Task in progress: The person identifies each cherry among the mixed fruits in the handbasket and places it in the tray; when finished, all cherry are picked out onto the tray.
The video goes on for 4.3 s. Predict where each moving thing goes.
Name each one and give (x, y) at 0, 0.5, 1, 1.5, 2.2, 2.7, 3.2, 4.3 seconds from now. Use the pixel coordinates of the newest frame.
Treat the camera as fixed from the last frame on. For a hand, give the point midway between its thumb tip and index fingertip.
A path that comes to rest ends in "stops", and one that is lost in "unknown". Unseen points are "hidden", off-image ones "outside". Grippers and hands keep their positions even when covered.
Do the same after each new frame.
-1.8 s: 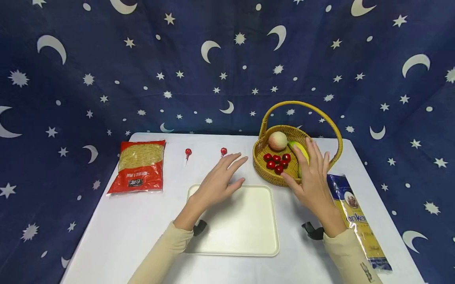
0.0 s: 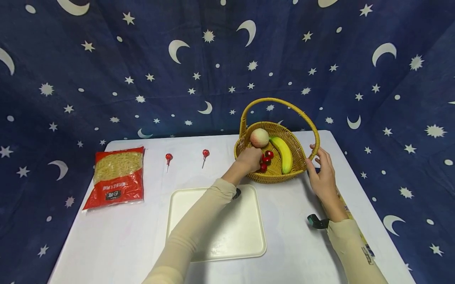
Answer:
red cherry: hidden hidden hidden (249, 152) (197, 175) (179, 196) (181, 204) hidden
left hand: (259, 166) (259, 165) (262, 158) (255, 151) (201, 176) (183, 197) (188, 204) (226, 162)

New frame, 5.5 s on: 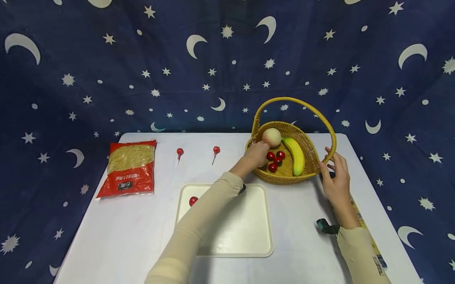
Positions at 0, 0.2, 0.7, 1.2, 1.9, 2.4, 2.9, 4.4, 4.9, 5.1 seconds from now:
red cherry: hidden hidden hidden (266, 148) (242, 158) (210, 176) (209, 194) (208, 204) stops
left hand: (269, 157) (267, 158) (267, 155) (273, 149) (248, 159) (216, 178) (214, 197) (219, 184) (242, 162) (253, 157)

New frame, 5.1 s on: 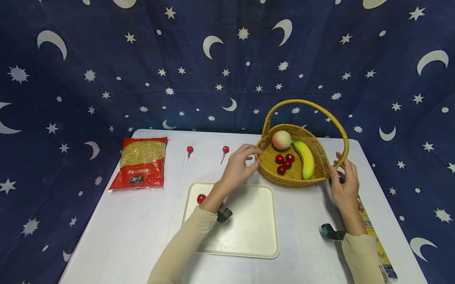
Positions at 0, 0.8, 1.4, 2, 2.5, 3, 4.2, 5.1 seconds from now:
red cherry: (282, 170) hidden hidden (286, 160) (279, 156) (268, 153) (239, 188) (244, 204)
left hand: (263, 157) (293, 163) (288, 174) (292, 165) (289, 158) (277, 155) (247, 190) (260, 174)

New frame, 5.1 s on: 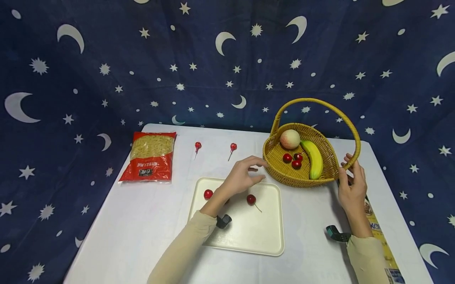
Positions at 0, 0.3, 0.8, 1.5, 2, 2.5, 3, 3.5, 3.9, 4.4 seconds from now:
red cherry: (287, 159) (287, 159) hidden hidden (297, 151) (292, 149) (260, 162) (220, 184) (209, 207) (207, 217)
left hand: (269, 172) (290, 158) (303, 156) (289, 162) (306, 155) (301, 153) (268, 163) (227, 185) (216, 210) (213, 218)

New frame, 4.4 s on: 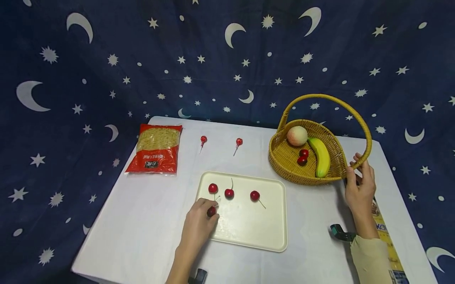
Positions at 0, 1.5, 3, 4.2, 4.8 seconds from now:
red cherry: (302, 161) (302, 161) (306, 154) (258, 172) (238, 211)
left hand: (218, 212) (297, 156) (315, 157) (264, 176) (242, 213)

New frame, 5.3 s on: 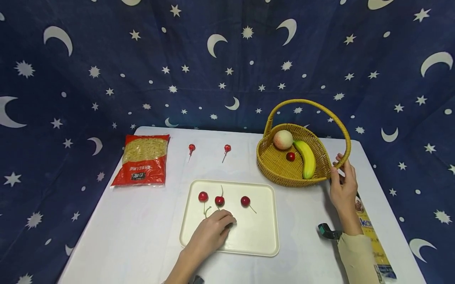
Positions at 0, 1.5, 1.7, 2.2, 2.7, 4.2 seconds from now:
red cherry: (291, 156) (291, 156) (291, 156) (292, 156) hidden (253, 169)
left hand: (233, 228) (281, 172) (291, 165) (300, 157) (293, 165) (262, 171)

